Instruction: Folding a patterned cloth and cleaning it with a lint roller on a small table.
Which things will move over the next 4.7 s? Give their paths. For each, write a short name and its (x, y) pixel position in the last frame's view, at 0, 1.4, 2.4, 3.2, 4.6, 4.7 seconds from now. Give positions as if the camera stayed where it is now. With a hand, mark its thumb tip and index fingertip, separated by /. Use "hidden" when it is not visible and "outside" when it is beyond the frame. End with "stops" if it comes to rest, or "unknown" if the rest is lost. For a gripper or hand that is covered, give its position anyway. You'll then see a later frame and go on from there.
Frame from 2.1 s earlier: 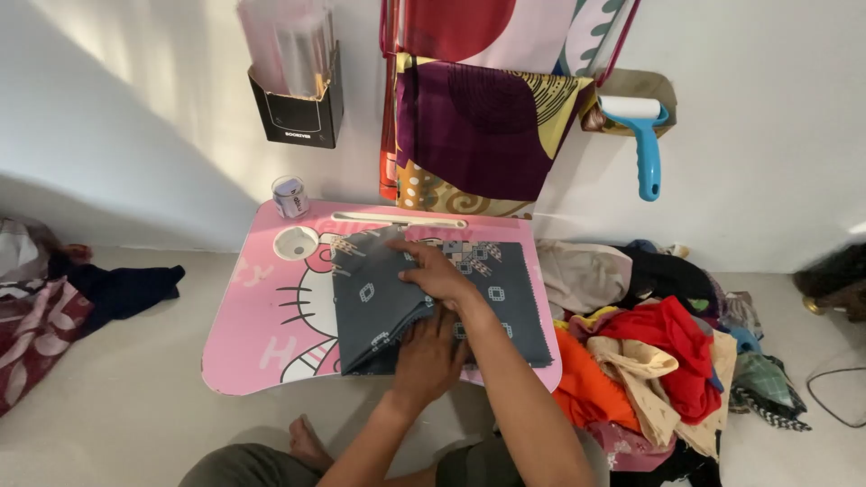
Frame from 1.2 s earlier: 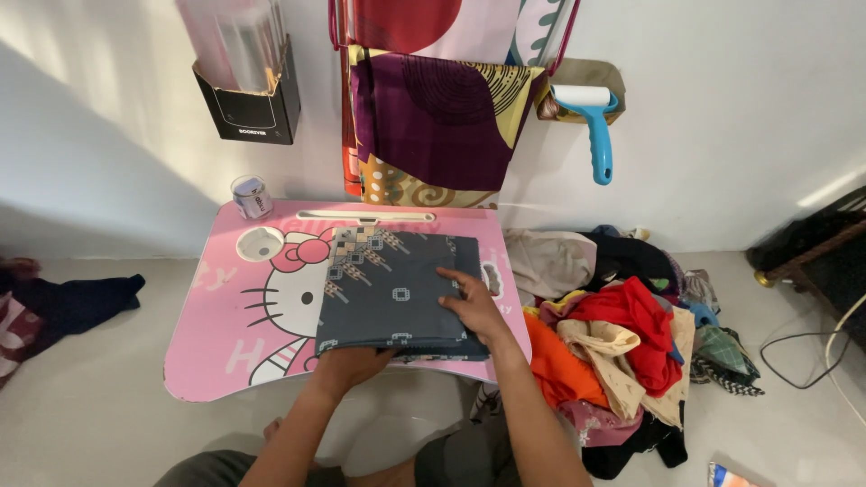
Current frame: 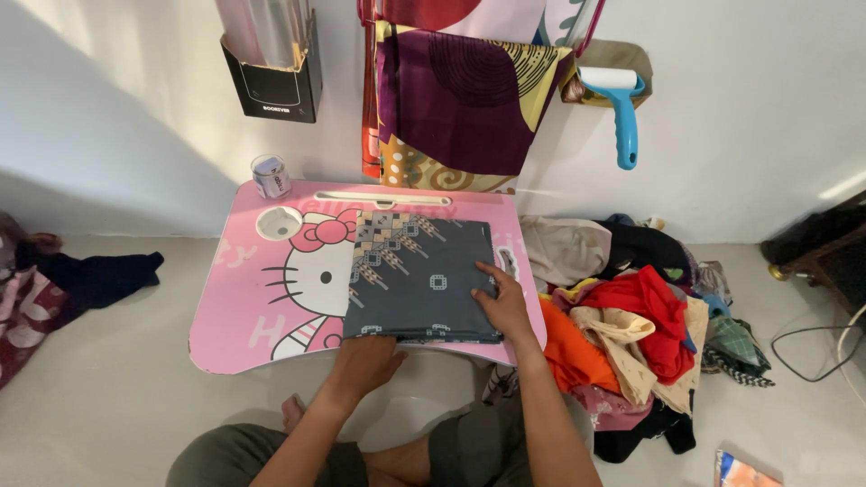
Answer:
left hand: (403, 352)/(386, 353) (383, 362)/(379, 336) (406, 328)/(382, 291) (415, 337)/(385, 292) (415, 314)/(389, 283) (410, 311)/(386, 284)
right hand: (477, 295)/(478, 264) (471, 293)/(473, 269) (474, 290)/(476, 267) (475, 267)/(472, 242) (478, 283)/(483, 245) (479, 282)/(485, 245)

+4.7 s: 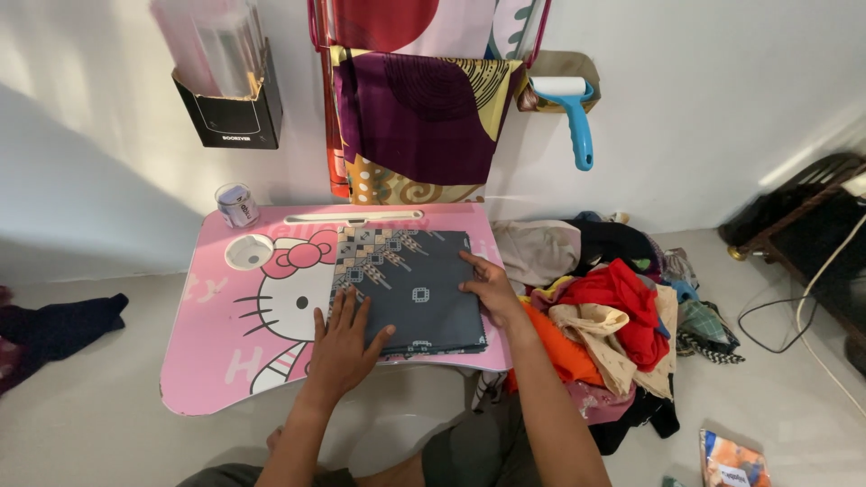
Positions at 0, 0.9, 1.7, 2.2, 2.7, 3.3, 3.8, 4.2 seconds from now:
dark grey patterned cloth: (409, 291) (409, 298) (395, 296) (381, 296) (391, 294) (391, 293) (401, 290) (401, 290)
left hand: (393, 327)/(366, 302) (396, 287)/(374, 262) (386, 296)/(353, 271) (367, 306)/(336, 285) (406, 344)/(369, 313) (364, 343)/(338, 310) stops
right hand: (458, 292)/(461, 254) (454, 296)/(462, 258) (478, 301)/(470, 265) (401, 339)/(404, 322) (432, 305)/(434, 275) (424, 310)/(442, 274) (467, 313)/(482, 290) (469, 313)/(482, 293)

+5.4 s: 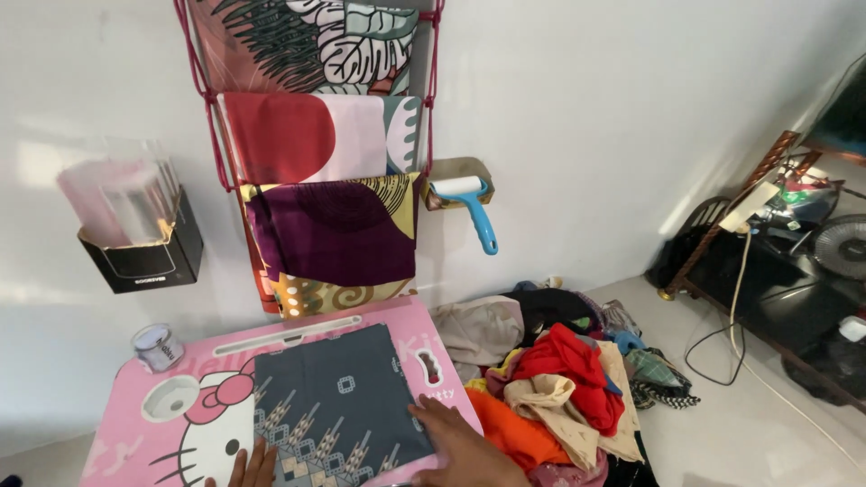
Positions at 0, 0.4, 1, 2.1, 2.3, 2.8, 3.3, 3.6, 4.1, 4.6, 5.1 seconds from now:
blue-handled lint roller: (470, 203) (470, 203) (483, 207) (363, 347) (349, 412) (319, 361) (280, 415) (266, 369) (299, 438) (298, 375) (295, 437)
right hand: (423, 481)/(412, 410) (476, 258)/(489, 239) (482, 244)/(489, 211) (352, 364)/(355, 341) (341, 446)/(340, 407) (306, 382)/(307, 356) (267, 447)/(264, 414) (255, 391)/(254, 372) (290, 479)/(287, 441) (305, 403)/(294, 366) (316, 451)/(286, 431)

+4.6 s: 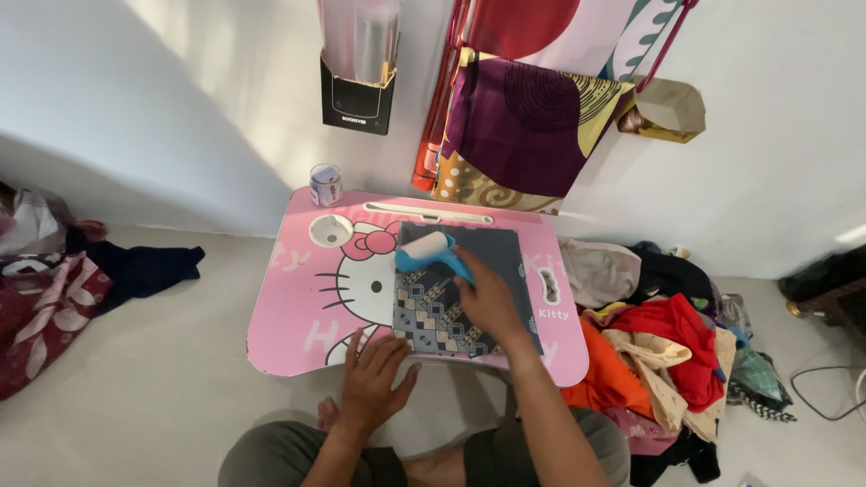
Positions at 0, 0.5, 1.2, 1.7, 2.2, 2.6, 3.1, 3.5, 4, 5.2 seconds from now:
blue-handled lint roller: (442, 257) (434, 309) (458, 314) (442, 248) (481, 339) (468, 243) (493, 337) (478, 250) (524, 349) (485, 327)
left hand: (414, 362)/(408, 347) (385, 350)/(381, 333) (463, 400)/(465, 364) (459, 401)/(466, 369) (459, 399)/(463, 362) (458, 398)/(464, 357) (461, 401)/(464, 358) (457, 399)/(462, 359) (460, 399)/(462, 362) (385, 357)/(374, 330)
right hand: (460, 284)/(458, 248) (469, 327)/(447, 301) (460, 351)/(465, 316) (440, 272)/(446, 247) (480, 372)/(488, 344) (467, 263)/(474, 244) (496, 370)/(503, 342) (479, 272)/(485, 250) (525, 378)/(534, 351) (515, 344)/(496, 318)

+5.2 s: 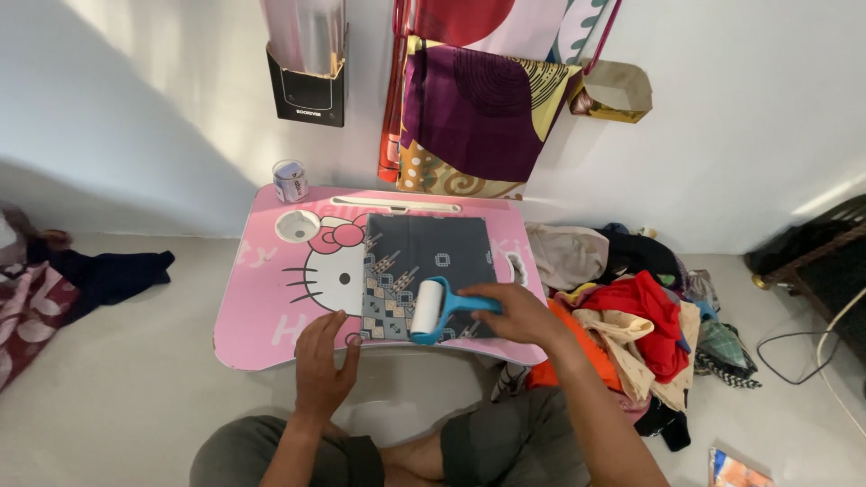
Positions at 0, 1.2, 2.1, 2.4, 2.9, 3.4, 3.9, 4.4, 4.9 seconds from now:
blue-handled lint roller: (452, 304) (435, 323) (405, 322) (396, 302) (384, 238) (417, 315) (425, 236) (462, 342) (472, 235)
left hand: (356, 339)/(343, 313) (378, 350)/(378, 333) (350, 335)/(350, 325) (387, 348)/(378, 331) (389, 341)/(381, 330) (381, 339)/(376, 326) (381, 337)/(374, 331) (411, 361)/(406, 336) (430, 372)/(433, 335)
right hand: (482, 318)/(463, 295) (454, 351)/(449, 321) (406, 351)/(410, 324) (394, 328)/(401, 302) (383, 254)/(389, 234) (417, 347)/(419, 315) (420, 254)/(426, 235) (465, 376)/(469, 343) (472, 255)/(476, 233)

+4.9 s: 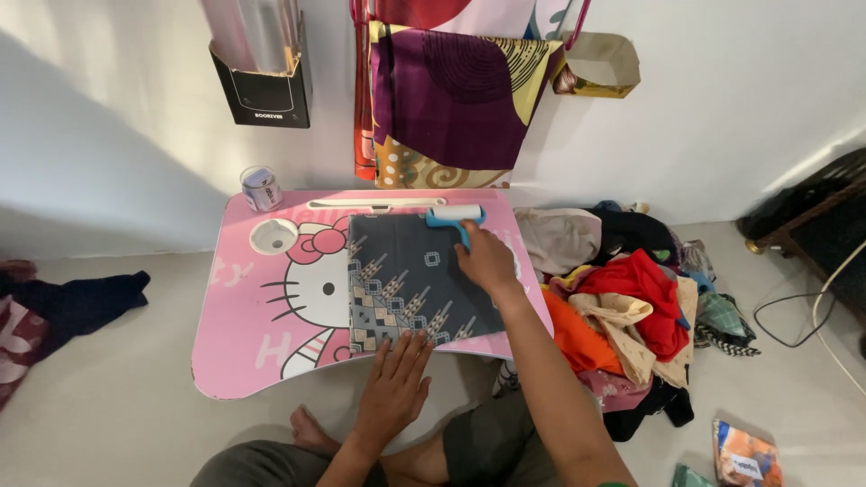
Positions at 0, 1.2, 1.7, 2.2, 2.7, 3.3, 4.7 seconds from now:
dark grey patterned cloth: (421, 279) (421, 279) (421, 279) (422, 269) (421, 308) (438, 361) (411, 267)
blue-handled lint roller: (460, 227) (633, 109) (608, 75) (607, 90) stops
left hand: (427, 377)/(427, 339) (430, 321)/(436, 310) (417, 325)/(422, 313) (378, 347)/(375, 303) (361, 385)/(369, 360) (346, 288)/(342, 282) (385, 305)/(363, 271)
right hand: (462, 248)/(464, 225) (636, 143)/(641, 114) (612, 93)/(621, 73) (470, 355)/(471, 295) (496, 370)/(482, 350) (532, 271)/(521, 257) (457, 294)/(462, 267)

